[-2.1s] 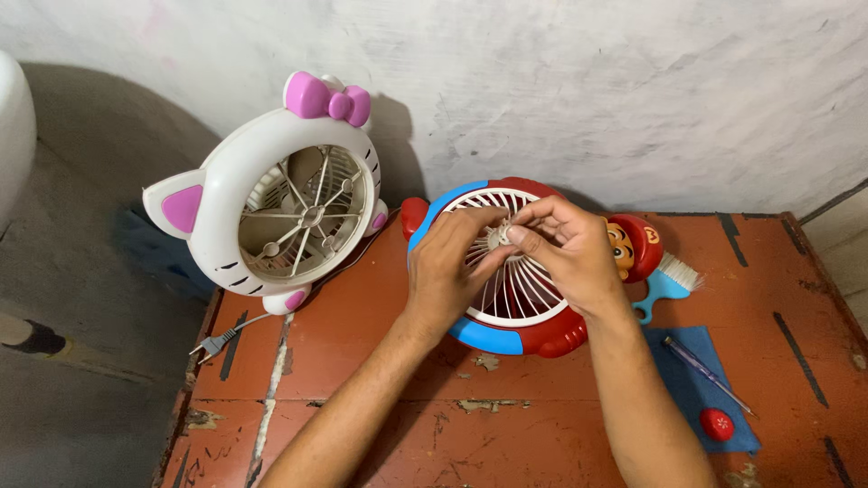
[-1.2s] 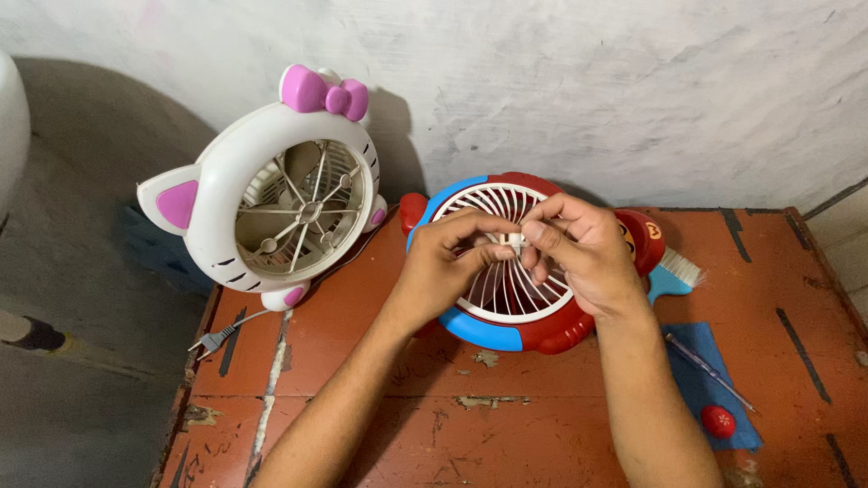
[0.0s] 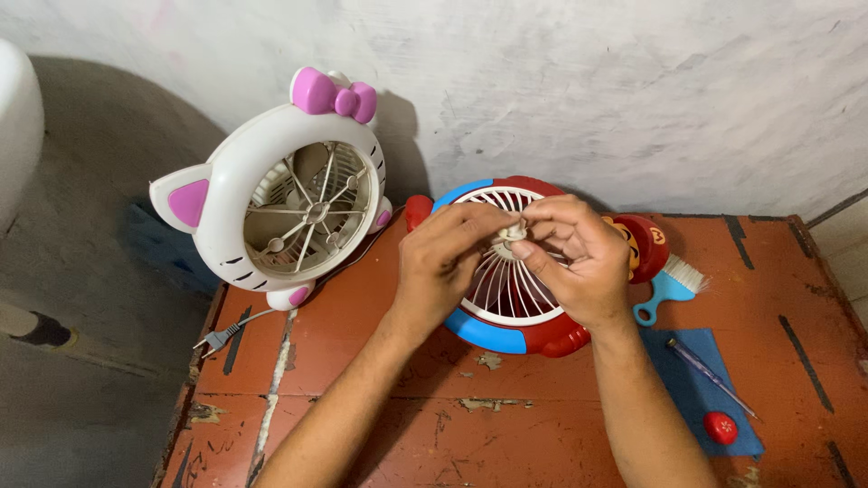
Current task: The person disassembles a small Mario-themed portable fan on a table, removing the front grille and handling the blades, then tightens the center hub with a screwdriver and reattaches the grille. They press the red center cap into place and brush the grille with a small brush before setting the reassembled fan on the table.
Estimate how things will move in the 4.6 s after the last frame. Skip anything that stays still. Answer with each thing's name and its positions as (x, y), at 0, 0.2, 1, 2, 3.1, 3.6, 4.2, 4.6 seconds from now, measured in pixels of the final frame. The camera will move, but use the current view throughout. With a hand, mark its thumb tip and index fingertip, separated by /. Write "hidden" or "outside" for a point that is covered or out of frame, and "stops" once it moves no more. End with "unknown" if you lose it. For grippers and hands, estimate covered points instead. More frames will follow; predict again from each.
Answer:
small white plastic hub piece: (514, 230) (511, 234) (518, 231) (596, 285) (486, 212) (489, 205) stops
purple screwdriver: (708, 374) (708, 374) hidden (805, 315) (580, 253) (568, 265) (563, 265) (556, 274)
left hand: (490, 240)/(507, 211) (500, 245)/(509, 203) (518, 246)/(525, 216) (588, 299)/(604, 270) (483, 225)/(490, 195) (486, 221)/(487, 187) stops
right hand: (517, 243)/(527, 216) (517, 248)/(528, 233) (609, 260)/(612, 247) (726, 285)/(724, 285) (519, 230)/(525, 214) (509, 237)/(527, 223) (509, 236)/(526, 224) (504, 241)/(526, 228)

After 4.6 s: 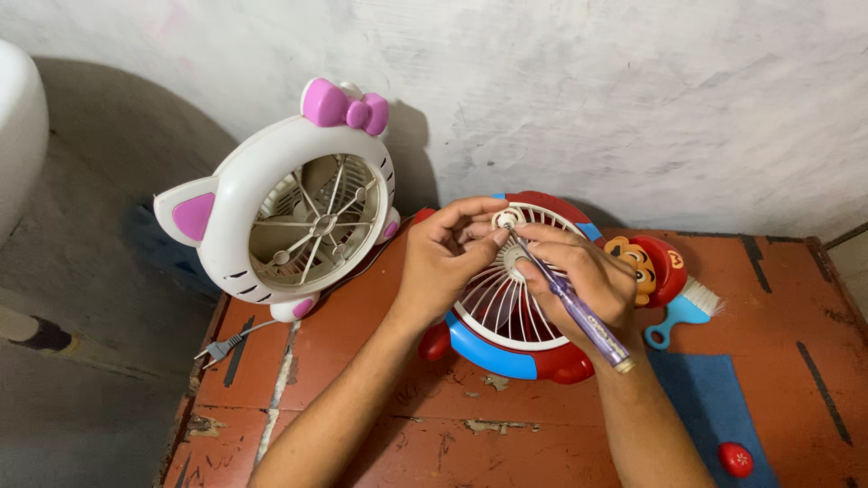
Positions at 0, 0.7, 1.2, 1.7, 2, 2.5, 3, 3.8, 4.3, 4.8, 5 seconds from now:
red and blue Mario fan: (523, 286) (523, 286) (523, 286) (523, 286) (523, 286) (527, 281) (526, 265) (607, 262) (609, 273) stops
small white plastic hub piece: (506, 221) (508, 223) (510, 222) (502, 233) (498, 230) (412, 219) hidden hidden (463, 285) (466, 281) (437, 252)
purple screwdriver: (572, 302) (587, 301) (588, 301) (600, 298) (589, 279) (672, 271) (628, 270) (713, 287) (685, 301) (622, 296) (618, 288)
left hand: (501, 238)/(503, 204) (501, 239)/(505, 205) (504, 242)/(507, 208) (501, 245)/(503, 221) (496, 235)/(497, 223) (416, 219)/(429, 225) (411, 225)/(426, 233) (485, 225)/(497, 229) (481, 298)/(473, 289) (488, 293)/(471, 286) (475, 262)/(450, 259)
right hand: (515, 259)/(538, 247) (527, 264)/(548, 250) (524, 266)/(546, 248) (536, 258)/(551, 249) (531, 249)/(535, 240) (619, 242)/(610, 239) (602, 287)/(593, 285) (686, 287)/(662, 289) (671, 307)/(673, 316) (612, 301)/(626, 305) (585, 291)/(589, 283)

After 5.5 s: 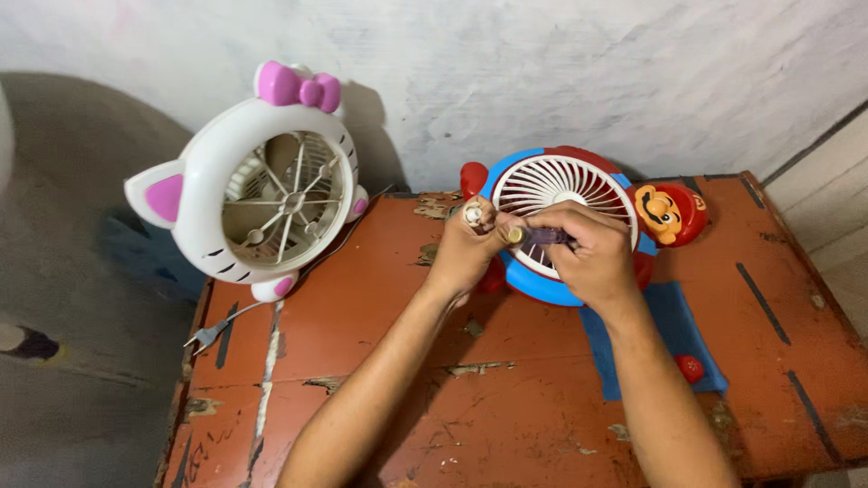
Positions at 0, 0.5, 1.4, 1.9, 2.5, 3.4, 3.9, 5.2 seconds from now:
red and blue Mario fan: (564, 222) (556, 229) (463, 241) stops
small white plastic hub piece: (473, 214) (444, 215) (342, 227) (456, 224) (447, 229) (467, 242) (459, 232) (462, 241)
purple screwdriver: (545, 236) (664, 225) (584, 264) (570, 238) (534, 230) (537, 242) (531, 244) (526, 246)
left hand: (517, 219)/(494, 223) (482, 210)/(458, 207) (356, 224)/(348, 226) (460, 237)/(463, 211) (445, 238)/(449, 211) (466, 254)/(476, 238) (456, 247)/(465, 225) (463, 249)/(468, 240)
right hand: (542, 229)/(537, 218) (658, 217)/(664, 208) (555, 221)/(562, 213) (526, 212)/(527, 204) (494, 215)/(496, 201) (498, 221)/(498, 213) stops

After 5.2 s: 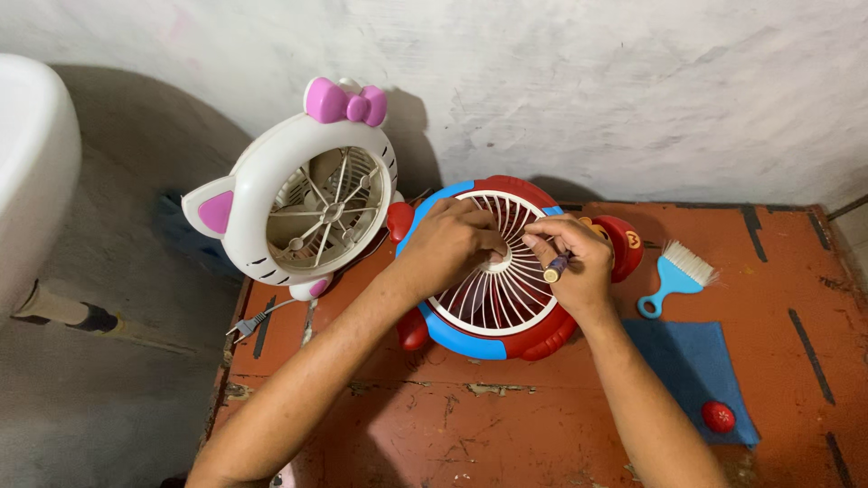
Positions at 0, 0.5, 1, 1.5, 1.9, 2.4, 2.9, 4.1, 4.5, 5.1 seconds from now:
purple screwdriver: (559, 264) (539, 282) (530, 282) (559, 288) (543, 286) (547, 286) (568, 289) (537, 289) stops
left hand: (495, 261)/(500, 253) (483, 253)/(503, 203) (489, 254)/(504, 201) (491, 252)/(509, 209) (493, 266)/(496, 241) (490, 266)/(501, 239) (491, 272)/(495, 244) (494, 268)/(499, 229) (492, 265)/(494, 237) (497, 265)/(497, 237)
right hand: (526, 237)/(530, 228) (512, 250)/(508, 239) (508, 253)/(504, 239) (529, 252)/(530, 242) (517, 249)/(515, 237) (526, 244)/(525, 233) (543, 246)/(547, 238) (515, 250)/(511, 239) (506, 249)/(502, 238) (508, 251)/(501, 240)

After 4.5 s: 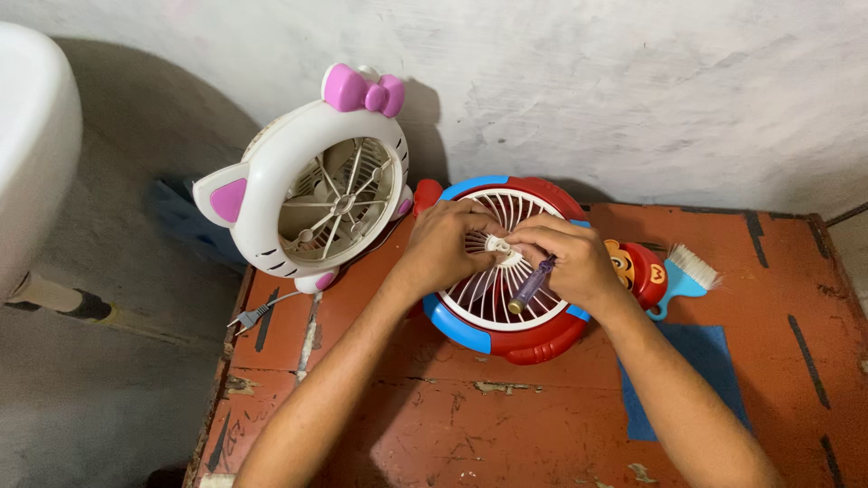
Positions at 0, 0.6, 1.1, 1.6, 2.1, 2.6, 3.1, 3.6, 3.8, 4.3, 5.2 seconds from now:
purple screwdriver: (536, 281) (540, 282) (627, 241) (571, 211) (558, 219) (548, 228) (534, 214) (529, 209) (519, 213) (529, 225) (532, 221)
left hand: (498, 263)/(501, 234) (502, 262)/(504, 234) (499, 263)/(503, 237) (495, 266)/(501, 238) (502, 267)/(506, 238) (499, 265)/(504, 238) (500, 259)/(506, 228) (507, 245)/(507, 234) (504, 239)/(505, 231) (503, 266)/(517, 221) (510, 265)/(521, 215)
right hand: (514, 247)/(511, 236) (516, 249)/(510, 238) (597, 228)/(578, 220) (521, 230)/(530, 225) (514, 237)/(526, 238) (512, 245)/(525, 240) (503, 239)/(527, 233) (537, 214)/(533, 161) (521, 211)/(514, 185) (520, 226)/(524, 205) (516, 234)/(546, 202)

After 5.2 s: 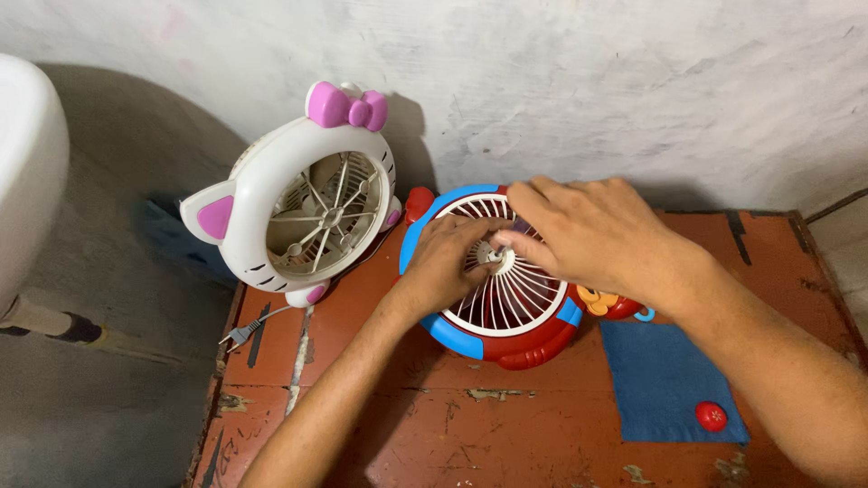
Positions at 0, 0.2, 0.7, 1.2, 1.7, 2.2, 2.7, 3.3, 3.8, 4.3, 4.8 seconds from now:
left hand: (500, 272)/(508, 222) (498, 271)/(505, 228) (493, 266)/(502, 236) (505, 245)/(502, 220) (503, 264)/(500, 216) (501, 269)/(496, 233) (487, 265)/(494, 239) (491, 261)/(494, 232) stops
right hand: (503, 241)/(531, 209) (511, 237)/(537, 219) (511, 231)/(532, 212) (497, 229)/(529, 217) (509, 205)/(535, 195) (512, 211)/(522, 188) (508, 217)/(529, 206) (501, 237)/(526, 217) (492, 234)/(524, 214) (505, 223)/(535, 209) (505, 221)/(533, 208)

